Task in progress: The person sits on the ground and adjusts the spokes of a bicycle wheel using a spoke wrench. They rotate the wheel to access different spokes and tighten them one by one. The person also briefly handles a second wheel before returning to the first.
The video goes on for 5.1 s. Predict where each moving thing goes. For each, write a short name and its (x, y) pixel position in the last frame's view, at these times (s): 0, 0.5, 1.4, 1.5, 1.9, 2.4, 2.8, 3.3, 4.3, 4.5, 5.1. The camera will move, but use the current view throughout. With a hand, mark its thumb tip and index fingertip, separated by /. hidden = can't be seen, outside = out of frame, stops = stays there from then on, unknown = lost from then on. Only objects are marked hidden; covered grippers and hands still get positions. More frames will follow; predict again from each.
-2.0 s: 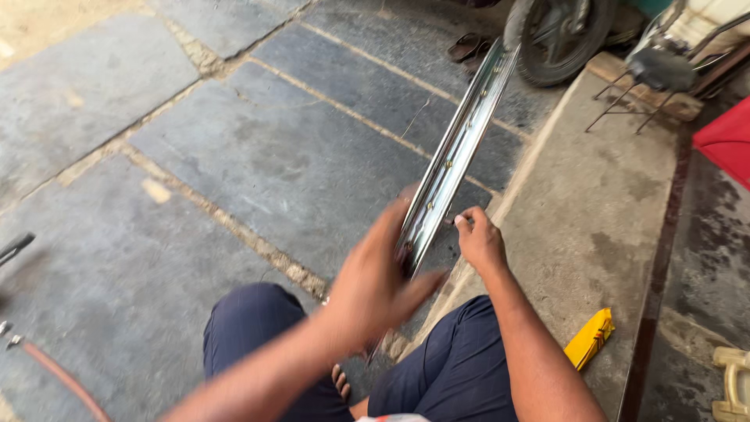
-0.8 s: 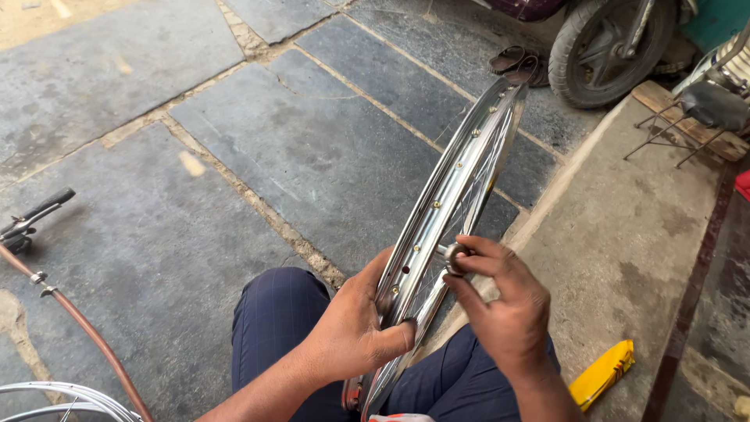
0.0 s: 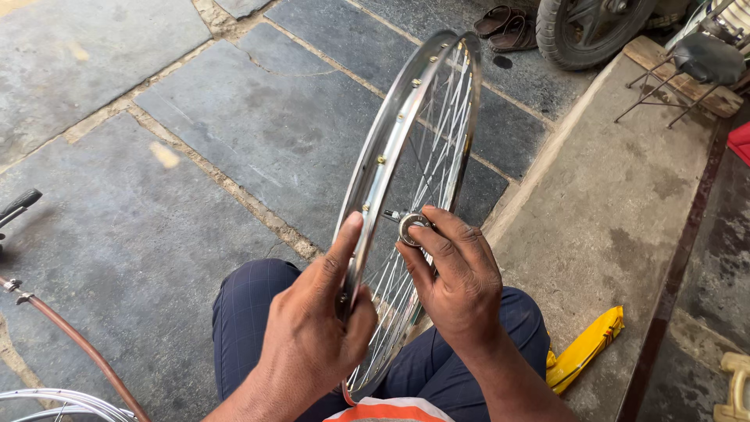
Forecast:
chrome spoked bicycle wheel: (412, 205) (425, 209) (421, 212) (422, 211) (426, 211) (431, 199) (421, 193) (394, 212) (423, 192) (420, 207) (415, 217)
small round metal spoke wrench: (414, 230) (404, 225) (393, 228) hidden hidden hidden hidden hidden hidden (407, 240) (419, 218)
left hand: (358, 298)/(344, 214) (358, 316)/(365, 220) (366, 314)/(361, 233) (362, 318)/(366, 244) (361, 321)/(372, 250) (375, 295)/(385, 214) (367, 293)/(378, 215) (342, 298)/(335, 216) (371, 285)/(376, 255) (360, 308)/(366, 260) (349, 287)/(362, 193)
right hand: (397, 246)/(412, 226) (400, 247)/(407, 224) (387, 229)/(399, 224) (398, 217)/(407, 207) (397, 252)/(398, 237) (390, 223)/(403, 215) (404, 219)/(404, 193) (374, 233)/(356, 204) (417, 226)/(419, 191) (410, 237)/(421, 228) (380, 221)/(382, 197)

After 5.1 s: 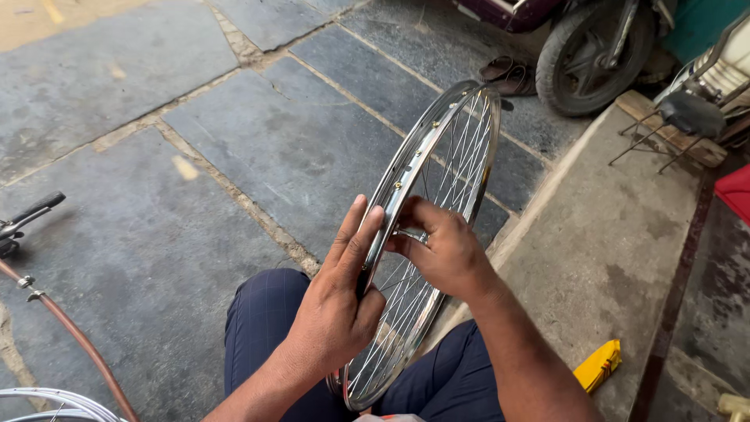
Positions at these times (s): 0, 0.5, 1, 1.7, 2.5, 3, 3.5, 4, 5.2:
chrome spoked bicycle wheel: (424, 234) (437, 228) (444, 232) (439, 220) (432, 230) (431, 223) (427, 240) (433, 232) (438, 229)
small round metal spoke wrench: (427, 237) (439, 217) (434, 221) (426, 227) hidden hidden (416, 229) (418, 207) (408, 238)
left hand: (361, 297)/(378, 210) (372, 319)/(371, 249) (377, 303)/(400, 227) (368, 323)/(374, 259) (379, 289)/(383, 223) (370, 326)/(380, 254) (371, 288)/(391, 212) (369, 305)/(373, 227) (370, 300)/(381, 233)
right hand: (391, 237)/(393, 216) (424, 224)/(433, 217) (414, 239)/(402, 225) (416, 232)/(425, 221) (396, 228)/(416, 231) (402, 264)/(405, 251) (400, 227)/(402, 205) (413, 215)/(424, 208) (414, 232)/(421, 224)

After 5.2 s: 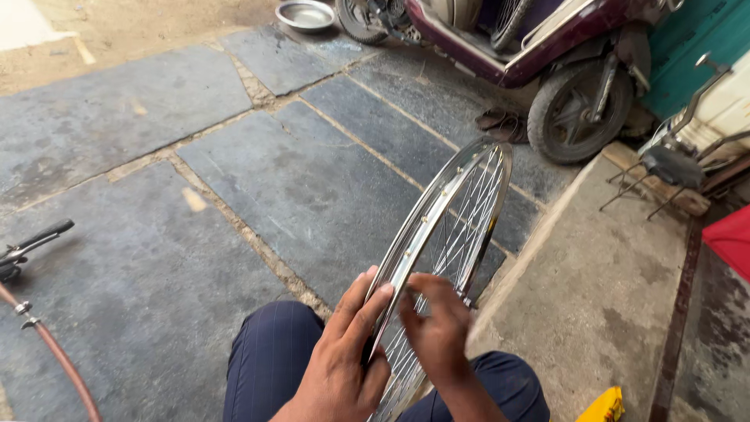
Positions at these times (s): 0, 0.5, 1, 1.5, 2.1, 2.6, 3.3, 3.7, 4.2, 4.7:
chrome spoked bicycle wheel: (439, 281) (428, 299) (433, 288) (428, 288) (440, 266) (440, 276) (439, 281) (444, 273) (437, 283) (442, 278)
small round metal spoke wrench: (410, 290) (411, 283) (412, 277) (401, 267) (397, 290) hidden hidden hidden (401, 278) (402, 278)
left hand: (373, 352)/(386, 285) (373, 342)/(392, 271) (372, 349)/(369, 278) (368, 330)/(383, 256) (361, 367)/(368, 296) (362, 353)/(383, 275) (361, 364)/(369, 292) (368, 364)/(379, 295) (364, 347)/(382, 271) (364, 360)/(378, 289)
right hand: (416, 284)/(422, 276) (394, 285)/(400, 276) (404, 277)/(414, 268) (393, 272)/(399, 262) (394, 289)/(401, 281) (401, 269)/(392, 261) (396, 275)/(407, 272) (400, 290)/(392, 283) (389, 267)/(406, 275) (396, 289)/(387, 281)

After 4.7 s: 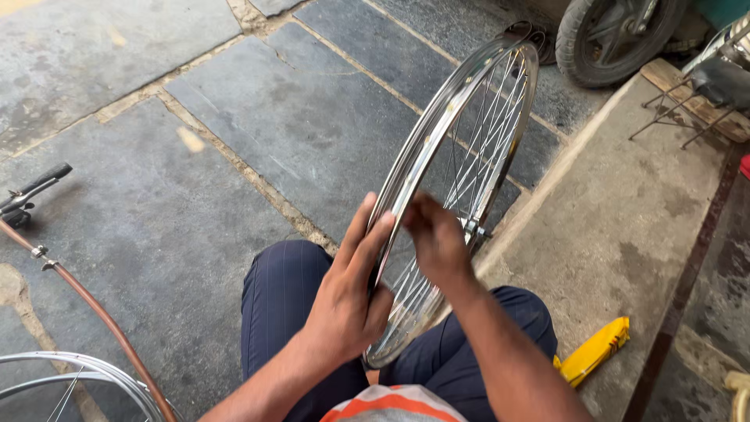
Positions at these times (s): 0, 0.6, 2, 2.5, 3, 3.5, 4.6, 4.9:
chrome spoked bicycle wheel: (452, 199) (443, 205) (444, 202) (443, 212) (442, 214) (444, 216) (438, 216) (437, 211)
small round metal spoke wrench: (408, 202) (409, 203) (400, 218) (405, 207) (411, 197) hidden hidden (407, 191)
left hand: (368, 281)/(382, 210) (371, 268)/(385, 189) (364, 295)/(375, 224) (368, 271)/(389, 195) (366, 275)/(387, 196) (369, 276)/(390, 197) (365, 270)/(384, 190) (362, 285)/(370, 210)
right hand: (402, 214)/(393, 205) (400, 194)/(413, 190) (396, 221)/(399, 208) (398, 207)/(404, 188) (405, 201)/(406, 187) (391, 194)/(409, 199) (391, 192)/(408, 200) (408, 197)/(418, 191)

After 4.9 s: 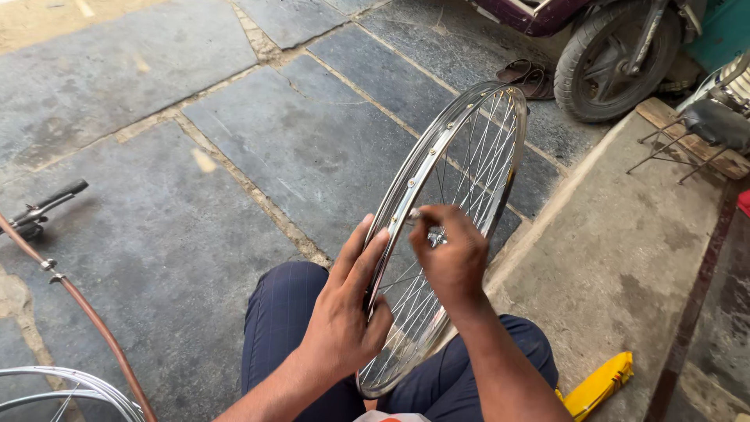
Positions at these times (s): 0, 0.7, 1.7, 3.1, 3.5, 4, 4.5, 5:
small round metal spoke wrench: (416, 215) hidden hidden (411, 228) (406, 235) (405, 245) (404, 255) (403, 265)
left hand: (371, 306)/(380, 233) (374, 288)/(395, 209) (371, 306)/(385, 228) (371, 297)/(392, 220) (371, 300)/(393, 222) (373, 302)/(398, 225) (370, 299)/(396, 225) (371, 326)/(377, 264)
right hand: (417, 220)/(426, 215) (404, 234)/(396, 214) (402, 234)/(399, 222) (404, 232)/(399, 214) (398, 243)/(409, 228) (390, 234)/(389, 214) (395, 224)/(409, 217) (400, 267)/(407, 253)

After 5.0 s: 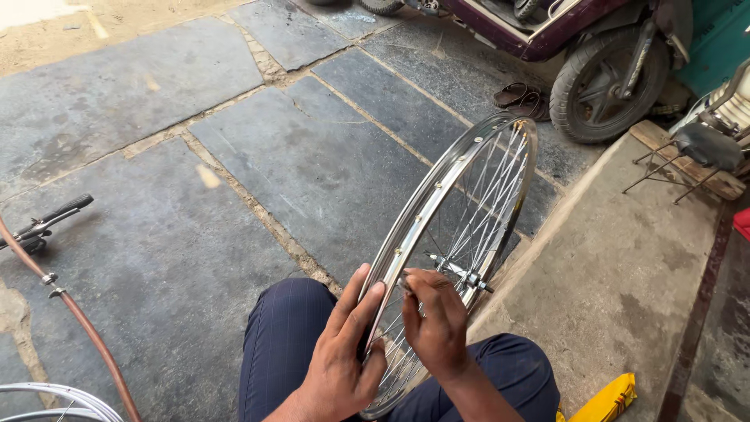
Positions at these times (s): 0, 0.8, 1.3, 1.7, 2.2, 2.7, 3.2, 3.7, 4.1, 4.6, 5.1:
small round metal spoke wrench: (404, 282) (420, 238) (417, 241) (415, 243) (412, 246) (409, 247) (406, 247) (409, 250) (412, 252) (405, 273) (414, 250)
left hand: (372, 344)/(379, 282) (375, 326)/(381, 260) (375, 326)/(394, 256) (370, 315)/(394, 242) (368, 322)/(383, 254) (371, 327)/(390, 256) (370, 313)/(393, 238) (374, 324)/(398, 246) (369, 322)/(386, 252) (367, 344)/(381, 275) (375, 320)/(399, 241)
right hand: (402, 285)/(408, 271) (423, 248)/(430, 240) (407, 252)/(394, 247) (401, 257)/(389, 239) (405, 250)/(409, 237) (403, 249)/(389, 249) (395, 249)/(406, 254) (392, 249)/(398, 243) (397, 266)/(401, 244) (404, 273)/(406, 258) (400, 247)/(411, 240)

